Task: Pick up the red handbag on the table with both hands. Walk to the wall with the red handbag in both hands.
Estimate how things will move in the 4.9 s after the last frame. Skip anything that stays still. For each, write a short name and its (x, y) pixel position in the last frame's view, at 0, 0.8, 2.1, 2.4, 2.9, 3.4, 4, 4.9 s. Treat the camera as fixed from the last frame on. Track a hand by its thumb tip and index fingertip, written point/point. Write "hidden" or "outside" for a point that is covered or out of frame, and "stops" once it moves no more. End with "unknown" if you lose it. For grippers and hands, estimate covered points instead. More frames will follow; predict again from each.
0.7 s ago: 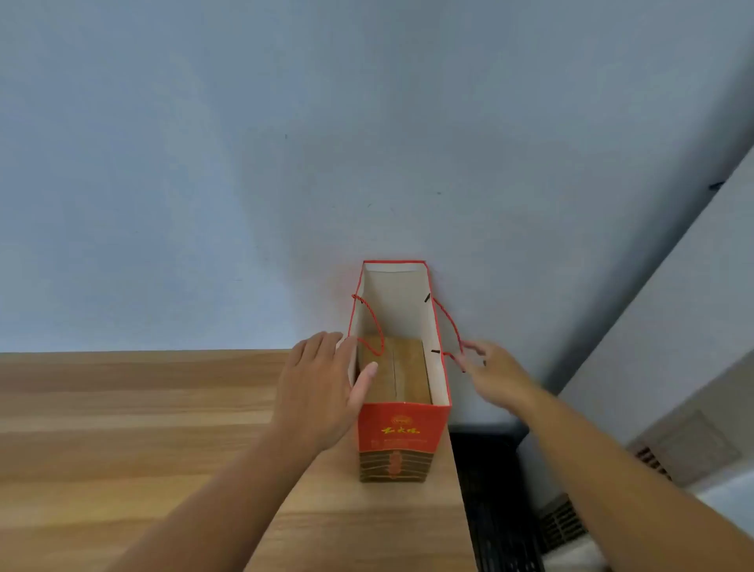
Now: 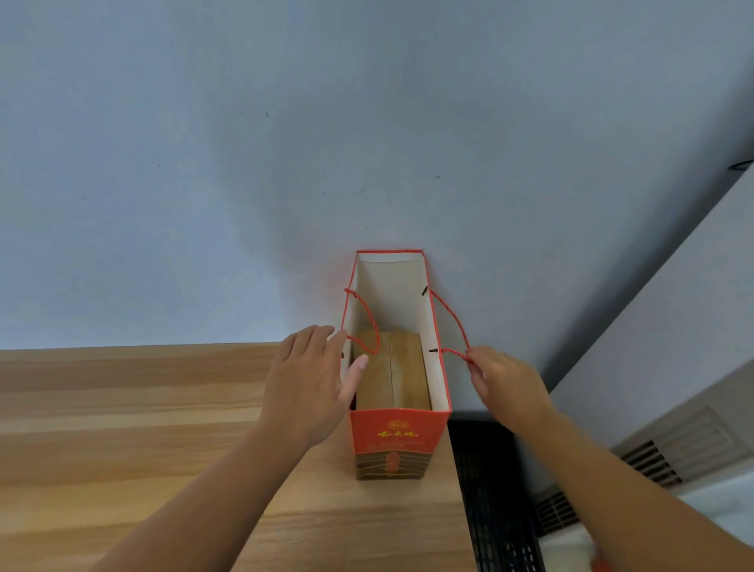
red paper gift bag: (392, 377) (391, 375) (372, 394) (264, 450) outside hidden outside hidden
left hand: (359, 357)/(340, 340) (342, 348)/(353, 345) (348, 262)/(369, 251) (173, 295)/(197, 274) outside unknown
right hand: (472, 367)/(472, 362) (445, 281)/(446, 288) (377, 278)/(378, 250) (231, 289)/(228, 290) outside unknown

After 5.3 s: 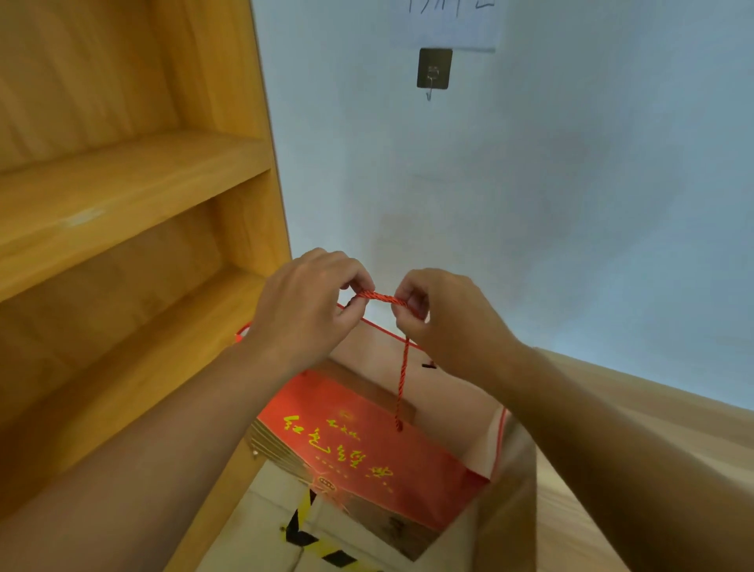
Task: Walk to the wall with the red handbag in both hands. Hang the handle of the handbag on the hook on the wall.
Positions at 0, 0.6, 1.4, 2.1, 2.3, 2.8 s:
red paper gift bag: (371, 430) (392, 323) (368, 217) (380, 181) (390, 179) (402, 188)
left hand: (361, 295)/(368, 291) (386, 228)/(389, 224) (378, 154)/(377, 144) (394, 116)/(392, 109) (401, 100)/(399, 94) (415, 91)/(412, 88)
right hand: (398, 305)/(400, 312) (413, 234)/(416, 236) (400, 155)/(403, 156) (411, 122)/(420, 120) (426, 102)/(430, 100) (443, 93)/(444, 94)

